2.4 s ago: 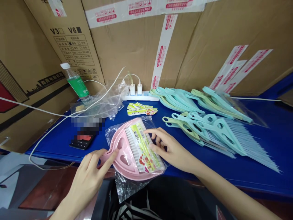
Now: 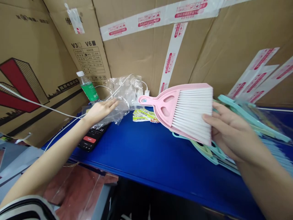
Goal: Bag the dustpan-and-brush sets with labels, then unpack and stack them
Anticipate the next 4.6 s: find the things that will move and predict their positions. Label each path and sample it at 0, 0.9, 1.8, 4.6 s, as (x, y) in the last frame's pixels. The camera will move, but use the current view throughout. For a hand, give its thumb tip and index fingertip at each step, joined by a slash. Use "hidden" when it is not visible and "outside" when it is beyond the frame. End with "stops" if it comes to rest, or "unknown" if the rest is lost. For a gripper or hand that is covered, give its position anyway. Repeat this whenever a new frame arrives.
pink dustpan: (181, 111) (166, 125) (196, 92) (197, 104)
pink brush with white bristles: (179, 110) (165, 122) outside (284, 162)
clear plastic bag: (125, 95) (109, 106) stops
light blue dustpan: (250, 117) (250, 117) (250, 117) (257, 106)
left hand: (107, 108)/(118, 104) (144, 127)/(145, 115) (173, 97)/(170, 85) (245, 100)/(245, 101)
right hand: (193, 114)/(193, 101) (186, 119)/(176, 111) outside/(282, 154) unknown

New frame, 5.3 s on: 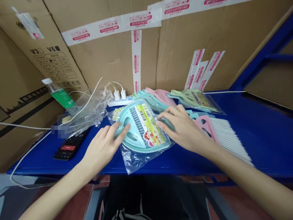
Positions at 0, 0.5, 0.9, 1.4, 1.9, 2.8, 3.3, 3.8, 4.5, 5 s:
light blue dustpan: (140, 130) (122, 141) (117, 146) (98, 141) (106, 139) (146, 100) (142, 107) (139, 110) (135, 120) (139, 109)
light blue brush: (136, 125) (126, 136) (123, 142) (106, 137) (113, 137) (152, 97) (147, 104) (143, 107) (136, 118) (144, 115)
yellow-green paper label: (149, 125) (136, 137) (136, 143) (131, 109) (123, 114) stops
clear plastic bag: (140, 141) (122, 152) (118, 156) (110, 146) (110, 148) (99, 100) (95, 111) (94, 114) (87, 111) (87, 111)
left hand: (111, 136)/(127, 126) (96, 149)/(114, 138) (94, 152)/(111, 139) (74, 154)/(92, 138) (82, 150)/(97, 137) (87, 112)/(97, 103) (99, 104)/(95, 103) (103, 111)/(101, 101) (121, 124)/(124, 109) (126, 122)/(127, 101)
right hand: (157, 121)/(158, 123) (137, 135)/(147, 141) (131, 135)/(124, 127) (128, 110)/(120, 100) (119, 133)/(117, 127) (153, 100)/(160, 90) (148, 107)/(153, 96) (146, 110)/(148, 101) (141, 116)/(137, 117) (132, 129)/(138, 128)

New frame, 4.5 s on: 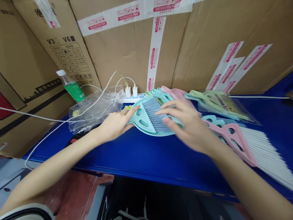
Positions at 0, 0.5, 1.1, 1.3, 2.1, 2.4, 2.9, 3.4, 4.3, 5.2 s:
light blue dustpan: (150, 120) (157, 108) (183, 81) (179, 94) (186, 94) (188, 94) (189, 98) stops
light blue brush: (149, 117) (160, 115) (278, 110) (246, 136) (265, 147) stops
light green dustpan: (219, 104) (219, 104) (219, 104) (219, 104) (219, 104) (219, 104) (228, 95) (190, 117) (124, 149) (116, 151)
green brush with grey bristles: (219, 102) (219, 102) (219, 102) (219, 102) (219, 102) (219, 102) (228, 94) (185, 113) (122, 146) (115, 146)
yellow-green paper label: (228, 103) (228, 103) (228, 103) (228, 103) hidden hidden (230, 98) (186, 117) (139, 146) (140, 109)
clear plastic bag: (235, 108) (235, 108) (235, 108) (235, 108) (235, 108) (235, 108) (231, 100) (189, 131) (126, 158) (124, 155)
left hand: (133, 122)/(138, 106) (140, 121)/(144, 97) (163, 91)/(160, 80) (173, 94)/(168, 88) (180, 92)/(173, 90) (187, 87)/(185, 87) (209, 92)/(213, 90) (162, 122)/(167, 111) (100, 164)/(113, 146) (90, 163)/(102, 148)
right hand: (161, 117)/(155, 116) (149, 130)/(154, 129) (260, 126)/(254, 128) (245, 144)/(238, 144) (221, 105)/(215, 99) (223, 106)/(218, 100) (232, 96)/(227, 99) (215, 129)/(210, 131) (148, 146)/(150, 155) (144, 110)/(134, 102)

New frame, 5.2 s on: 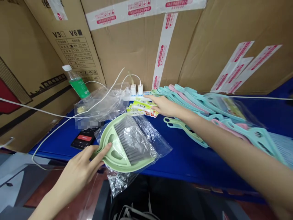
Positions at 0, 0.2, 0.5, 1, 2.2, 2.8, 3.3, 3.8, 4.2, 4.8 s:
light green dustpan: (127, 147) (126, 143) (138, 140) (158, 128) (170, 113) (164, 120) (196, 97) (199, 78) (204, 79) (210, 87)
green brush with grey bristles: (126, 142) (125, 139) (136, 137) (153, 125) (166, 112) (160, 118) (196, 121) (270, 135) (282, 146) (282, 146)
clear plastic bag: (135, 152) (134, 147) (139, 147) (157, 133) (110, 101) (103, 101) stops
light blue dustpan: (227, 107) (227, 107) (227, 107) (227, 107) (227, 107) (227, 107) (227, 107) (227, 107) (227, 99) (256, 86)
light blue brush: (226, 105) (226, 105) (226, 105) (226, 105) (226, 105) (226, 105) (226, 105) (226, 105) (226, 98) (253, 85)
yellow-green paper label: (234, 108) (234, 108) (234, 108) (234, 108) (234, 108) (234, 108) (234, 108) (234, 108) (235, 98) hidden
clear plastic bag: (240, 111) (240, 111) (240, 111) (240, 111) (240, 111) (240, 111) (240, 111) (240, 111) (240, 101) (254, 94)
left hand: (101, 159)/(112, 144) (102, 157)/(110, 143) (114, 151)/(121, 138) (135, 141)/(151, 137) (115, 106)/(109, 97) (133, 121)/(131, 117) (153, 116)/(149, 107) (176, 80)/(166, 77) (182, 79)/(171, 75) (193, 82)/(186, 76)
right hand: (152, 107)/(141, 99) (144, 112)/(139, 113) (150, 132)/(149, 128) (165, 126)/(166, 125) (179, 109)/(173, 105) (181, 122)/(175, 120) (199, 133)/(202, 136) outside/(278, 142) (227, 110)/(232, 110) (265, 96)/(260, 100)

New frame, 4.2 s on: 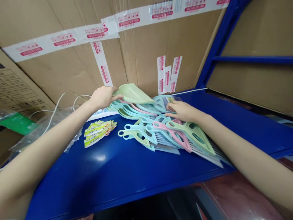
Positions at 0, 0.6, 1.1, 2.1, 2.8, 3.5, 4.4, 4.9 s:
light green dustpan: (133, 95) (142, 99) (144, 102) (146, 108) stops
light blue dustpan: (164, 103) (174, 91) (170, 87) (92, 177) (93, 180) (69, 190) (94, 151) (107, 131)
light blue brush: (164, 101) (174, 90) (170, 86) (93, 171) (96, 174) (73, 183) (103, 143) (114, 124)
yellow-green paper label: (171, 100) hidden hidden (117, 161) (124, 156) (99, 130) stops
clear plastic bag: (174, 101) (179, 95) (175, 91) (89, 194) (92, 195) (76, 196) (92, 162) (57, 132)
left hand: (120, 96)/(114, 94) (132, 96)/(129, 91) (131, 98)/(131, 95) (47, 198)/(78, 175) (55, 195)/(77, 177) (26, 216)/(51, 189) (68, 176)/(86, 163) (49, 142)/(60, 129)
right hand: (164, 113)/(168, 112) (179, 97)/(179, 101) (179, 95)/(178, 99) (107, 172)/(110, 171) (109, 164)/(100, 145) (91, 134)/(89, 135) (99, 144)/(109, 134) (108, 128)/(117, 119)

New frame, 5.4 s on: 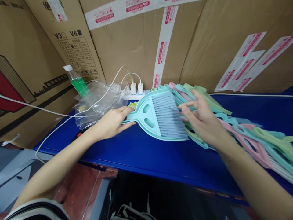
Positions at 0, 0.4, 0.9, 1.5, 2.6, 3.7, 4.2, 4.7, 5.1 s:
pink brush with white bristles: (254, 150) (254, 150) (254, 150) (254, 150) (254, 150) (241, 142) (230, 138) stops
green brush with grey bristles: (279, 145) (279, 145) (279, 145) (279, 145) (279, 145) outside (266, 139) (259, 139) (259, 139)
light blue dustpan: (158, 117) (172, 105) (238, 75) (216, 91) stops
light blue brush: (157, 114) (170, 115) (227, 125) outside outside (283, 134) (270, 132) (276, 136) (270, 137)
pile of blue and green brushes: (227, 133) (227, 133) (227, 133) (227, 133) (222, 134) (217, 136) (212, 135) (206, 131) (198, 131)
left hand: (136, 122)/(135, 112) (148, 121)/(146, 110) (200, 79)/(197, 70) (194, 83)/(199, 81) (213, 125)/(213, 111) (232, 125)/(225, 122) (220, 124)/(214, 122) (186, 113)/(184, 103) (166, 126)/(162, 125)
right hand: (179, 106)/(176, 99) (164, 132)/(168, 133) unknown

